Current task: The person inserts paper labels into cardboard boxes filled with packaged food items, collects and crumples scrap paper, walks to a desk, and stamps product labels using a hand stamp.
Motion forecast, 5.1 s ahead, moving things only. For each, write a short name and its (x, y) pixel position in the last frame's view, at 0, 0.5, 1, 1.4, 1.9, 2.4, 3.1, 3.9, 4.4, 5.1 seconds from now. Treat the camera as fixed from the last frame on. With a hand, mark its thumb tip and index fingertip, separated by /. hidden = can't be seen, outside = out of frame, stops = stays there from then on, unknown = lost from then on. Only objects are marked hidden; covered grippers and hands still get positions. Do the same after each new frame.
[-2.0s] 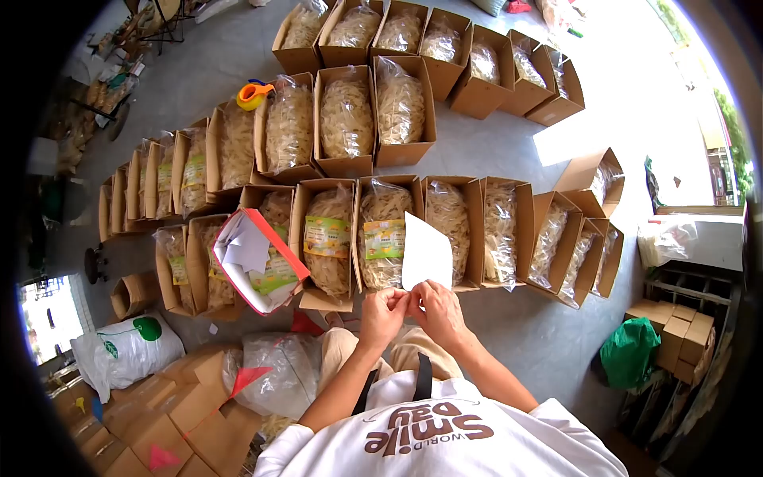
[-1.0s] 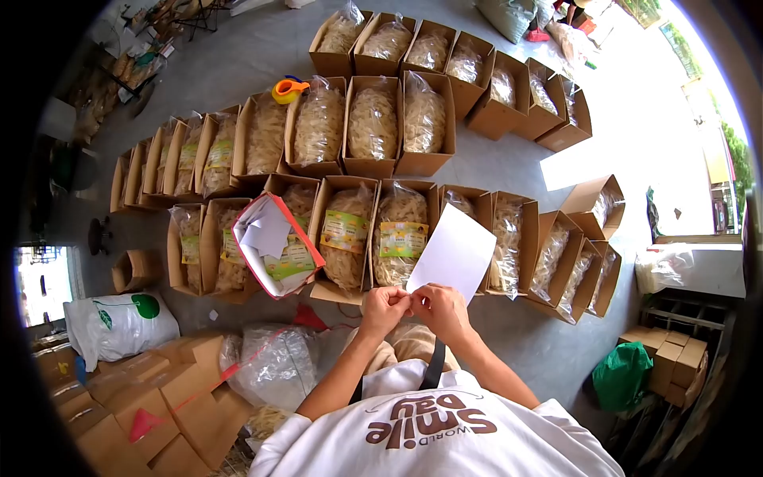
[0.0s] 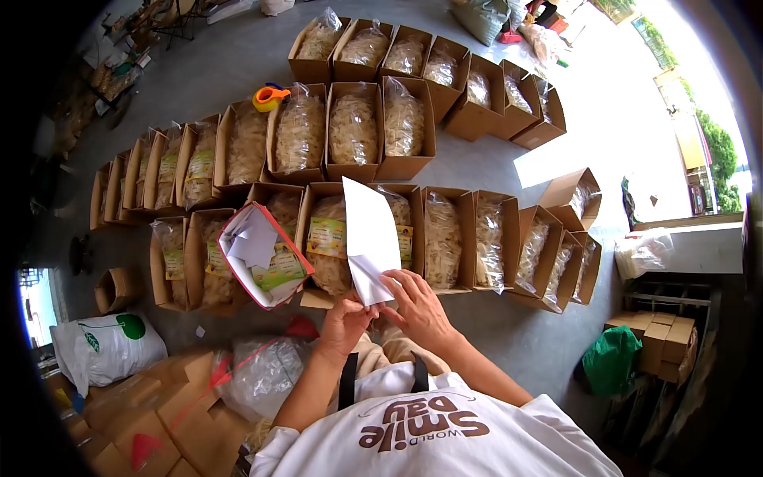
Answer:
red cardboard box with white interior: (265, 254) (265, 254) (265, 254) (265, 254) (265, 254) (265, 254) (265, 254) (265, 253) (395, 256) (438, 259)
yellow-green product label: (371, 240) (356, 263) (426, 298) (453, 288) (460, 233) (454, 239) (447, 239) stops
white backing sheet: hidden (388, 284) (456, 268) (485, 261) (443, 227) (433, 231) (384, 256) (282, 311) (405, 317) (428, 301)
left hand: (358, 305)/(371, 297) (388, 347)/(398, 347) (449, 303)/(458, 299) (457, 278)/(461, 276) (415, 227)/(412, 229) (408, 235)/(404, 235) (358, 275)/(357, 275) (275, 304)/(289, 296) (403, 316)/(413, 316) (435, 309)/(433, 305)
right hand: (388, 307)/(386, 277) (415, 311)/(409, 298) (478, 298)/(474, 302) (490, 272)/(488, 268) (467, 239)/(466, 234) (458, 253)/(457, 239) (423, 245)/(421, 231) (445, 297)/(441, 291) (468, 283)/(467, 272) (459, 276)/(468, 270)

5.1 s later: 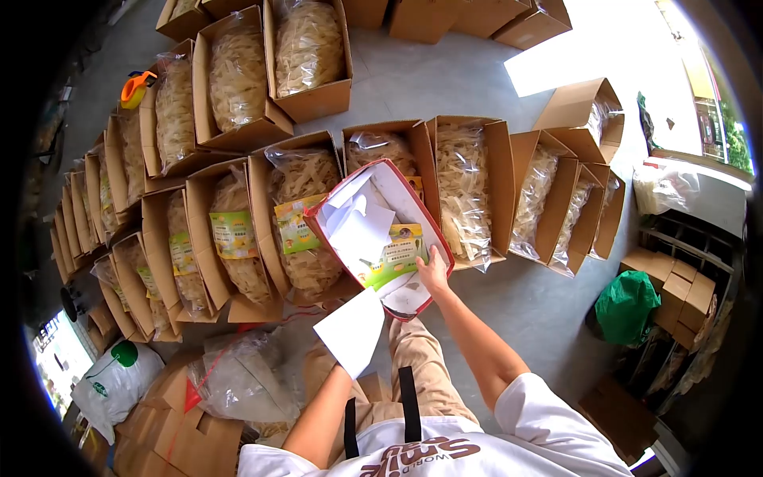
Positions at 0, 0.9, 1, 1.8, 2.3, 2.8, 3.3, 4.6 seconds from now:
red cardboard box with white interior: (379, 238) (386, 270) (393, 272) (405, 269) (401, 265) stops
yellow-green product label: (395, 256) (395, 256) (395, 256) (469, 320) (489, 374) (534, 418) (531, 407) (558, 403)
white backing sheet: (353, 330) (376, 353) (386, 351) (375, 324) (374, 299) (374, 279) (382, 254) (382, 254)
left hand: (376, 324)/(374, 316) (396, 345)/(396, 336) (402, 348)/(404, 338) (392, 357)/(394, 337) (422, 376)/(432, 356) (378, 296)/(352, 283) (494, 369)/(494, 346) (562, 405)/(559, 402)
right hand: (416, 258)/(433, 244) (421, 277)/(442, 261) (425, 283)/(443, 269) (494, 327)/(490, 315) (512, 377)/(511, 365) (543, 407)/(546, 399) (545, 393)/(545, 386) (578, 414)/(574, 410)

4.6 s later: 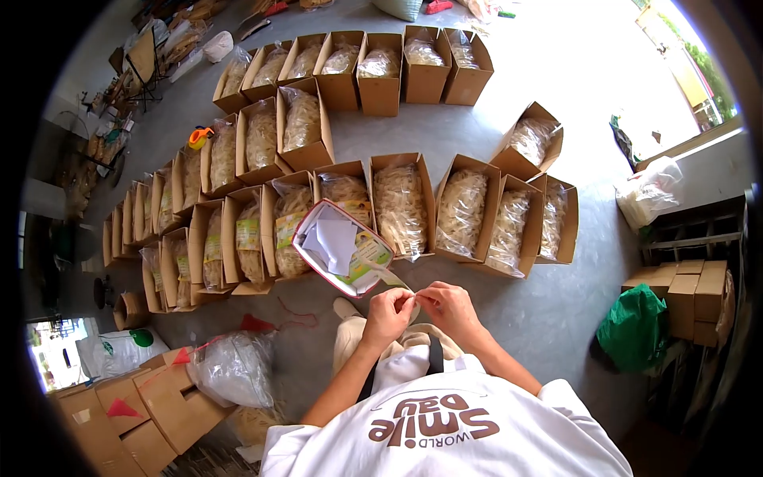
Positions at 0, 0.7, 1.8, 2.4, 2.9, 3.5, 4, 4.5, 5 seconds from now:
yellow-green product label: (392, 280) (375, 262) (327, 209) (405, 217) (423, 202) (412, 197) (405, 204) stops
white backing sheet: hidden hidden (357, 202) (358, 229) (389, 195) (379, 194) (332, 239) (337, 272) (350, 272)
left hand: (412, 299)/(413, 300) (409, 271)/(413, 276) (348, 250)/(367, 243) (330, 227)/(326, 233) (369, 194)/(365, 195) (358, 197)/(354, 199) (311, 232)/(307, 231) (359, 245)/(359, 239) (355, 246)/(352, 238)
right hand: (422, 300)/(419, 298) (412, 276)/(418, 273) (387, 223)/(384, 216) (419, 214)/(424, 207) (424, 220)/(424, 215) (404, 205)/(417, 193) (388, 220)/(381, 212) (394, 234)/(390, 230) (376, 248)/(382, 248)

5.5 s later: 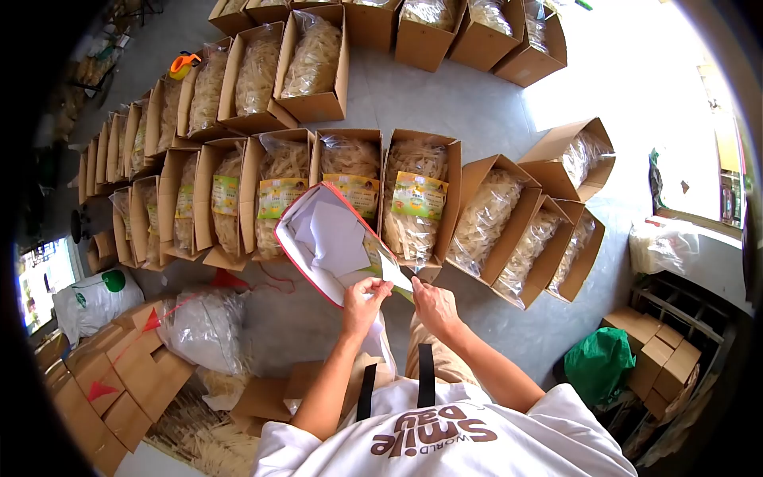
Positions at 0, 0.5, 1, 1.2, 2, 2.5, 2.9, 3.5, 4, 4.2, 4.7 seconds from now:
yellow-green product label: (391, 270) (425, 258) (468, 283) (482, 290) (495, 290) (476, 267) (467, 255) (499, 248) (499, 222) (501, 221) (495, 216)
white backing sheet: (379, 343) (423, 364) (471, 370) (483, 373) (484, 374) (488, 387) (468, 377) (412, 266) (446, 231) (445, 233) (451, 236)
white backing sheet: hidden hidden hidden hidden hidden (519, 294) (531, 284) (469, 226) (480, 208) (477, 208) (466, 203)
left hand: (387, 285)/(387, 287) (451, 309)/(451, 310) (504, 310)/(498, 308) (518, 313)/(512, 310) (524, 323)/(523, 322) (502, 320)/(505, 315) (489, 319)/(493, 310) (445, 206)/(434, 207) (465, 195)/(457, 195) (461, 198)/(453, 198) (451, 206)/(444, 208)
right hand: (416, 293)/(417, 285) (466, 313)/(462, 306) (510, 319)/(511, 315) (520, 317)/(525, 314) (533, 325)/(529, 321) (517, 335)/(525, 309) (549, 304)/(550, 296) (520, 248)/(530, 242) (495, 234)/(501, 224) (496, 229)/(510, 219) (473, 217)/(484, 200)

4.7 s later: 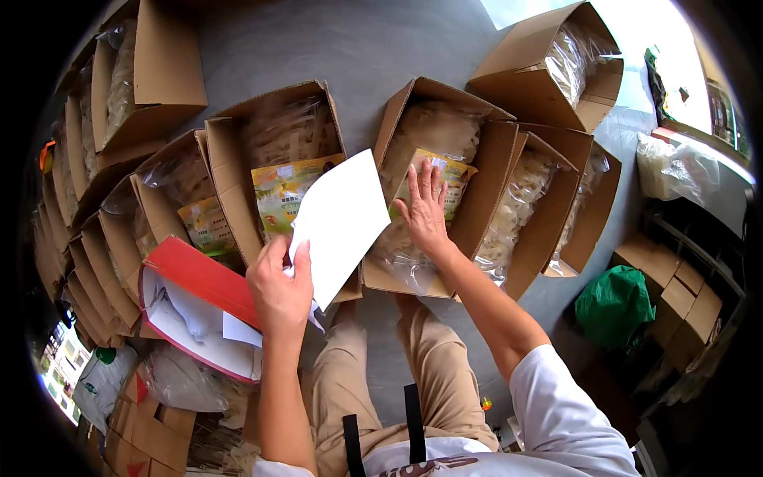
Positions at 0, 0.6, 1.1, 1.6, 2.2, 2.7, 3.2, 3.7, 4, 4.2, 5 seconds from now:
yellow-green product label: (258, 353) (258, 353) (253, 337) (251, 415) outside (463, 470) (499, 443) (519, 423) (562, 422) (550, 434) (525, 254)
white backing sheet: (315, 316) (327, 435) (318, 443) outside outside outside outside outside outside outside (423, 322)
white backing sheet: (340, 224) (327, 428) (317, 439) outside outside outside outside outside outside outside (430, 315)
white backing sheet: hidden hidden hidden hidden hidden hidden hidden (551, 445) (595, 445) (599, 446) (496, 256)
left hand: (305, 248)/(290, 258) (287, 405)/(284, 403) (278, 401)/(279, 401) (274, 465)/(277, 457) outside outside (535, 466)/(529, 457) outside (558, 472)/(559, 472) outside/(579, 468) (471, 250)/(459, 243)
right hand: (397, 201)/(412, 168) (347, 318)/(351, 313) (279, 349)/(291, 351) (338, 444)/(317, 423) outside outside (541, 476)/(545, 468) (553, 421)/(544, 414) (585, 462)/(600, 444) (587, 447)/(598, 443) (557, 265)/(567, 259)

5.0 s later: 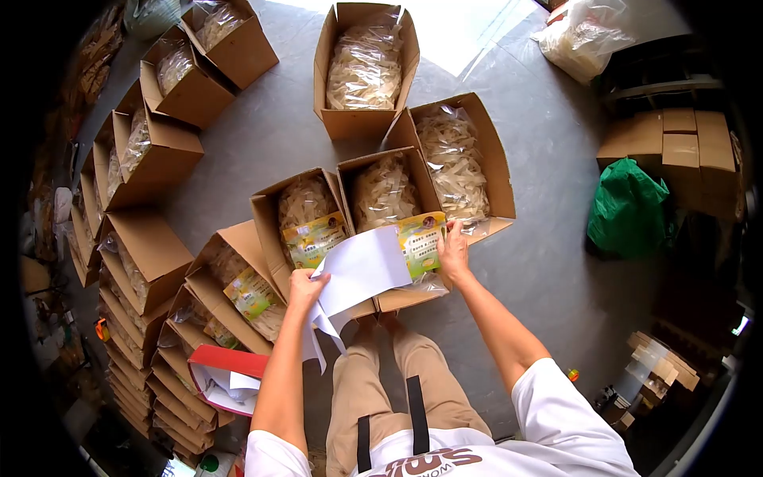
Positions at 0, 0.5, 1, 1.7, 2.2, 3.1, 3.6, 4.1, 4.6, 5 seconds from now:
red cardboard box with white interior: (229, 380) (229, 380) (229, 380) (229, 380) (236, 382) (333, 273) (337, 289) stops
yellow-green product label: (422, 243) (413, 220) (402, 224) stops
yellow-green product label: hidden hidden (250, 383) (250, 383) (250, 383) (409, 294) (399, 349) (371, 309) (344, 333) (340, 334)
white backing sheet: (318, 337) (344, 307) (339, 325) (327, 420) (316, 384) (402, 392) (397, 433) (392, 451) (384, 454) (381, 454)
white backing sheet: (322, 332) (347, 304) (342, 320) (327, 420) (316, 384) (402, 392) (397, 433) (392, 451) (384, 454) (381, 454)
white backing sheet: (361, 268) (371, 246) (353, 264) (324, 414) (313, 380) (406, 387) (400, 428) (396, 448) (388, 451) (384, 450)
left hand: (328, 277)/(323, 276) (346, 256)/(342, 258) (327, 281)/(323, 287) (277, 407)/(288, 408) (282, 400)/(284, 397) (383, 342)/(387, 346) (396, 378)/(398, 376) (399, 402)/(400, 396) (390, 409)/(391, 399) (381, 409)/(381, 400)
right hand: (439, 238)/(449, 225) (416, 222)/(421, 206) (384, 233)/(395, 207) (379, 298)/(372, 280) (313, 361)/(300, 351) (431, 298)/(426, 290) (420, 381)/(408, 361) (413, 417)/(411, 404) (398, 419)/(406, 415) (386, 425)/(399, 418)

